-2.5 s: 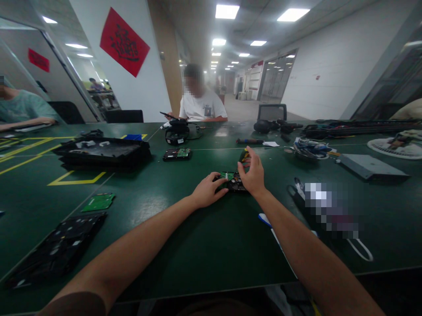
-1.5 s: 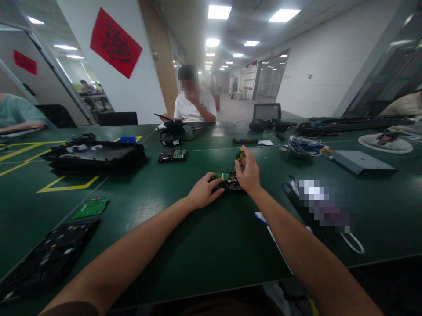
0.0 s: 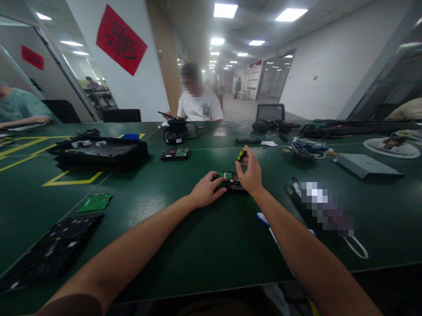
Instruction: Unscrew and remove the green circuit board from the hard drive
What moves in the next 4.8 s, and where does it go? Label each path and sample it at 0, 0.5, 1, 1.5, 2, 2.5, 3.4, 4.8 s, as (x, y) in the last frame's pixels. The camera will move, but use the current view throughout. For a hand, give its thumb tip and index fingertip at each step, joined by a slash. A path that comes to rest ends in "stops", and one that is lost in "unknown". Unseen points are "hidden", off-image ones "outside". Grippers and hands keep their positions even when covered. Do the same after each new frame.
black hard drive with green circuit board: (231, 181) (232, 181) (233, 182) (233, 181) (228, 183) (221, 187) (218, 183) (223, 181)
yellow and black screwdriver: (241, 157) (242, 156) (262, 166) (253, 170) (248, 175) (254, 171) (249, 176) (245, 175)
left hand: (225, 190)/(227, 179) (225, 190)/(227, 179) (226, 191)/(227, 179) (224, 188)/(226, 178) (208, 184)/(209, 176) (237, 202)/(217, 178) (228, 195)/(214, 176) (224, 194)/(226, 178)
right hand: (238, 162)/(246, 146) (241, 161)/(248, 144) (257, 164)/(259, 160) (247, 173)/(247, 170) (243, 179)/(240, 177) (251, 172)/(250, 170) (247, 173)/(247, 174) (238, 177)/(236, 178)

